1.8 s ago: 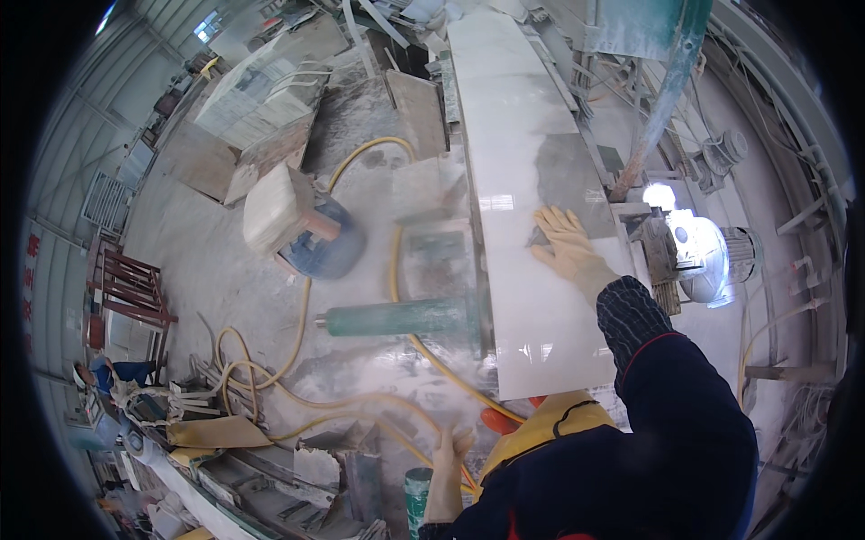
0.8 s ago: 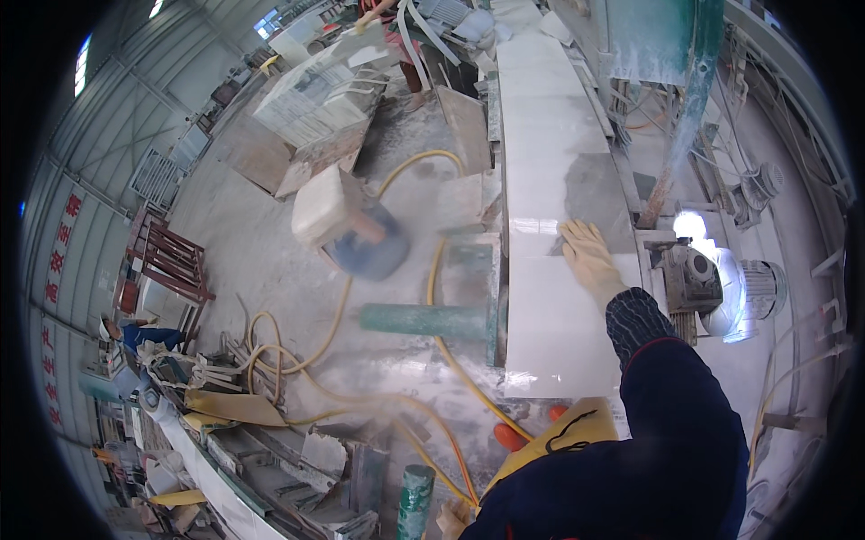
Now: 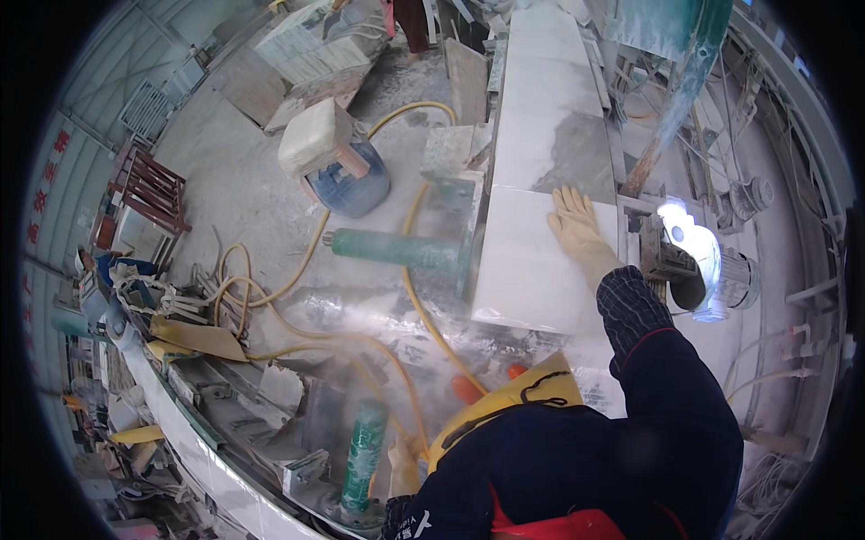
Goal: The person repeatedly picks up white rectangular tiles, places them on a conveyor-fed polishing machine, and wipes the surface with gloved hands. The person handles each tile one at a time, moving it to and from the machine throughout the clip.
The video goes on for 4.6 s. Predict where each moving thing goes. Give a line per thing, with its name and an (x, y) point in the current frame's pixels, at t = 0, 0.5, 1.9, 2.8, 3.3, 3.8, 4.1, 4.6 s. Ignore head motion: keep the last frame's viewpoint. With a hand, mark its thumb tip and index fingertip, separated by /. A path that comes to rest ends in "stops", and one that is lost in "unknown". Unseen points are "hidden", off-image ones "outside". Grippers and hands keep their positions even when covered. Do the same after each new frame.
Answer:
white rectangular tile: (543, 261) (542, 258) (550, 244) (562, 224) (560, 216) (566, 208) (558, 208) (553, 206)
white rectangular tile: (254, 502) (254, 502) (254, 502) (254, 502) (254, 502) outside outside outside
left hand: (400, 433)/(406, 434) (399, 446)/(408, 448) (406, 418)/(411, 421) (338, 533)/outside (362, 532)/outside (367, 533)/outside (357, 539)/outside outside
right hand: (551, 216)/(558, 191) (552, 212)/(558, 187) (550, 311)/(532, 262) (522, 265)/(515, 242) (549, 264)/(533, 245) (609, 265)/(593, 250) (590, 266)/(575, 244) (362, 465)/(356, 455)

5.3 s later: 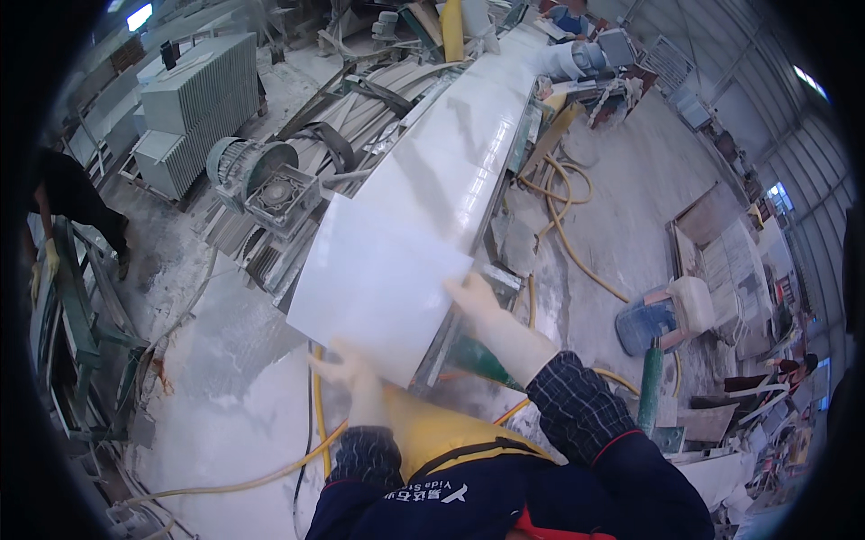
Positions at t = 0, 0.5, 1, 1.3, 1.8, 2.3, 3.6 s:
white rectangular tile: (378, 288) (366, 321) (564, 371) (611, 452) (608, 505) stops
left hand: (338, 340)/(326, 334) (322, 348)/(336, 342) (503, 337)/(495, 335) (585, 394)/(579, 386) (623, 454)/(610, 458) (619, 460)/(605, 463) (616, 457)/(606, 454)
right hand: (444, 286)/(448, 280) (446, 363)/(438, 358) (604, 443)/(581, 424) (603, 517)/(593, 503) outside/(555, 538) outside (589, 539)/outside

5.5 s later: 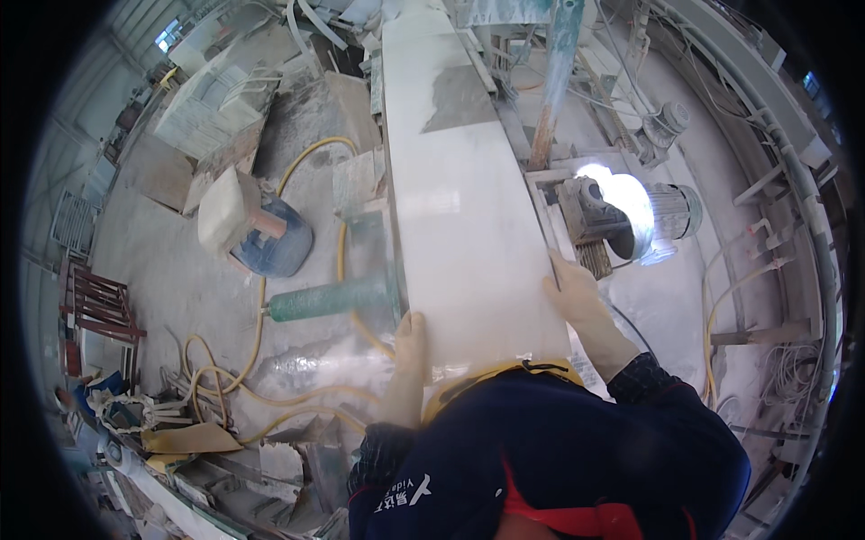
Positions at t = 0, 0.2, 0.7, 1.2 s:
left hand: (417, 312)/(423, 309) (416, 313)/(421, 309) (413, 358)/(431, 356) (420, 352)/(436, 349)
right hand: (546, 283)/(550, 255) (493, 265)/(494, 235) (443, 246)/(446, 211) (446, 241)/(450, 204)

